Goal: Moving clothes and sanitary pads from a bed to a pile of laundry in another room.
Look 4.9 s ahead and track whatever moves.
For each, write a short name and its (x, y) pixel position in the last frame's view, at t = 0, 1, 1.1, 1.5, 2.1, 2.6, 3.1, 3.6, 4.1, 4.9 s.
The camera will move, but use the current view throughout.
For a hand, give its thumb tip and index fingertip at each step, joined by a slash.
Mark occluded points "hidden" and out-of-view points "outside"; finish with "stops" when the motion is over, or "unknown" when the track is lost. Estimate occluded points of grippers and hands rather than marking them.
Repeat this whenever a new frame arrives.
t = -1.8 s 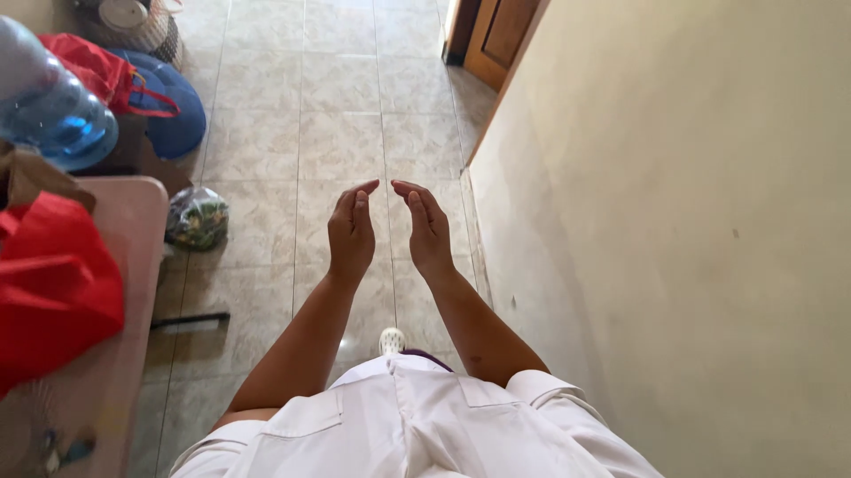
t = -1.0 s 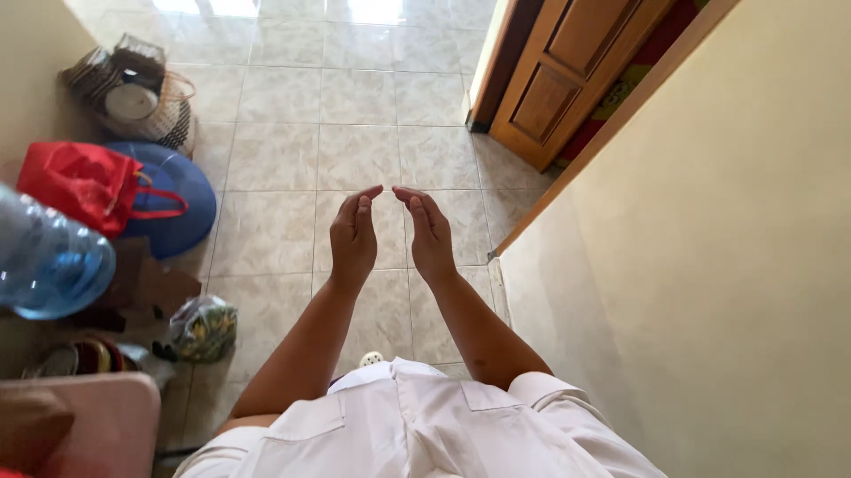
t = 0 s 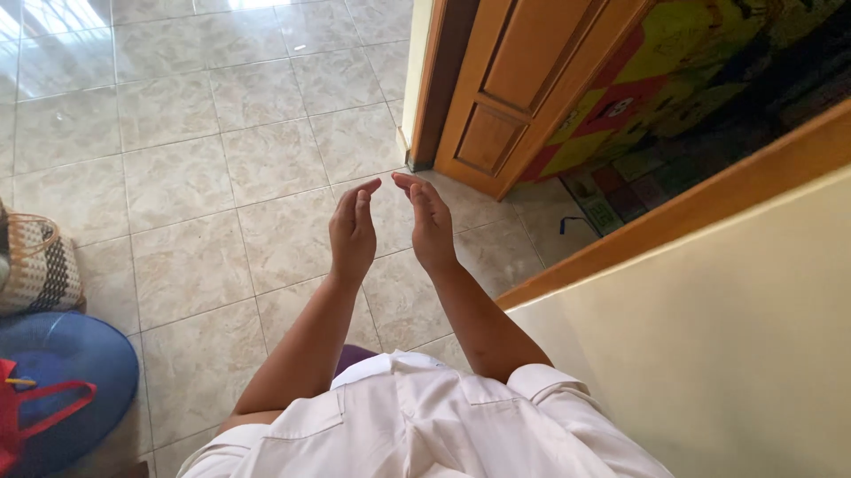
left hand: (362, 193)/(375, 182) (505, 38)/(515, 44) (526, 37)/(536, 43) (620, 30)/(631, 38) (708, 55)/(716, 65) (780, 71)/(786, 86) outside outside outside outside
right hand: (417, 186)/(396, 176) (532, 59)/(527, 54) (551, 61)/(547, 56) (638, 60)/(634, 55) (721, 92)/(718, 89) (793, 99)/(789, 96) outside outside outside outside

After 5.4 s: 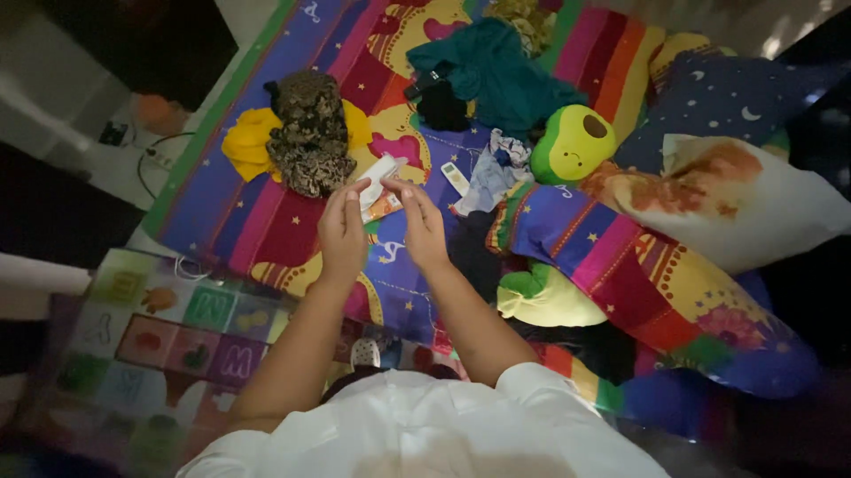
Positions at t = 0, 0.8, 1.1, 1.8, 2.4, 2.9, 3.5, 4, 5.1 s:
white folded cloth pad: (379, 178) (379, 178) (379, 178) (379, 192) (372, 142) (407, 102) (436, 138) (468, 157) (653, 472)
left hand: (351, 194)/(367, 183) (339, 159)/(347, 155) (352, 187)/(354, 182) (370, 202)/(364, 195) (363, 153)/(362, 146) (395, 125)/(391, 108) (425, 155)/(422, 145) (453, 174)/(448, 165) (624, 472)/(644, 459)
right hand: (407, 192)/(386, 183) (372, 158)/(363, 155) (370, 175)/(370, 173) (374, 197)/(377, 189) (371, 156)/(390, 130) (413, 127)/(419, 109) (440, 161)/(451, 142) (469, 182)/(482, 161) outside

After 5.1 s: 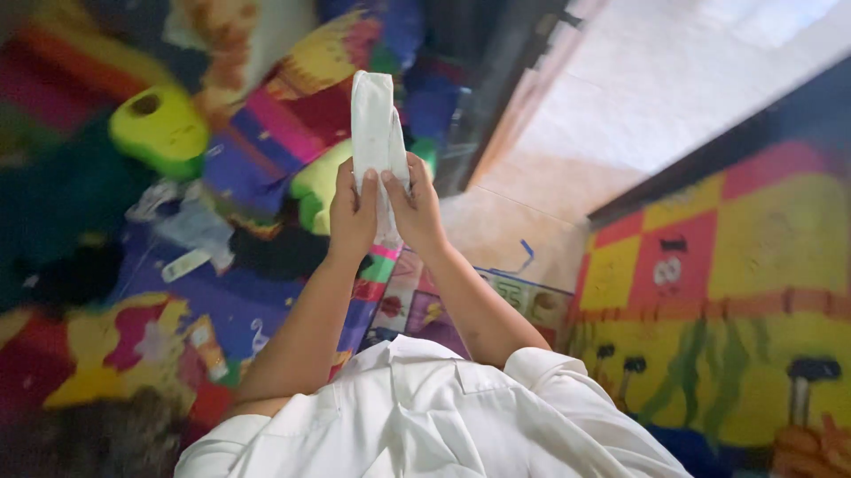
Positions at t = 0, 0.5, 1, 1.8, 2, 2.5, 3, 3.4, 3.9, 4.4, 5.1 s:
white folded cloth pad: (378, 153) (612, 116) (699, 85) outside outside outside outside outside outside outside outside
left hand: (370, 175)/(367, 158) (601, 128)/(602, 114) (689, 89)/(689, 81) outside outside outside outside outside outside outside outside
right hand: (387, 174)/(392, 155) (616, 135)/(626, 122) (704, 97)/(711, 87) outside outside outside outside outside outside outside outside

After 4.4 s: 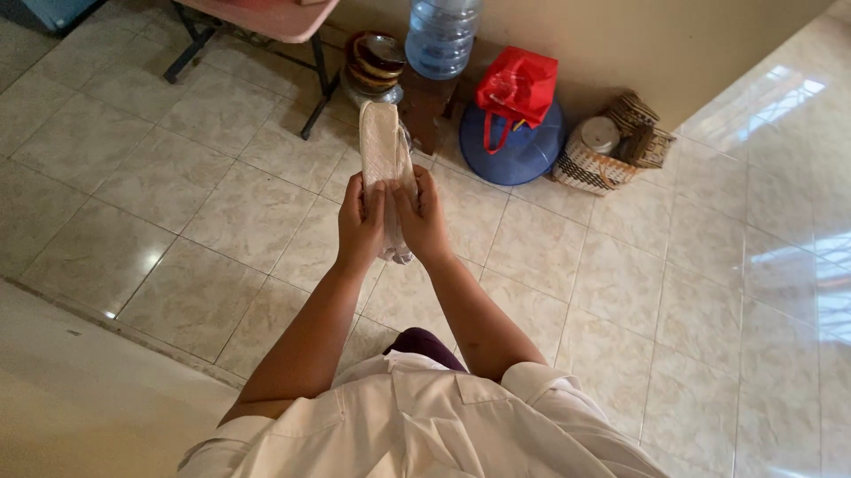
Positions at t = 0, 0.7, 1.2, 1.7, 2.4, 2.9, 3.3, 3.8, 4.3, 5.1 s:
white folded cloth pad: (386, 177) (242, 14) outside outside outside outside outside outside outside outside
left hand: (381, 184)/(383, 174) (243, 25)/(240, 22) outside outside outside outside outside outside outside outside
right hand: (397, 186)/(401, 168) (258, 21)/(254, 10) outside outside outside outside outside outside outside outside

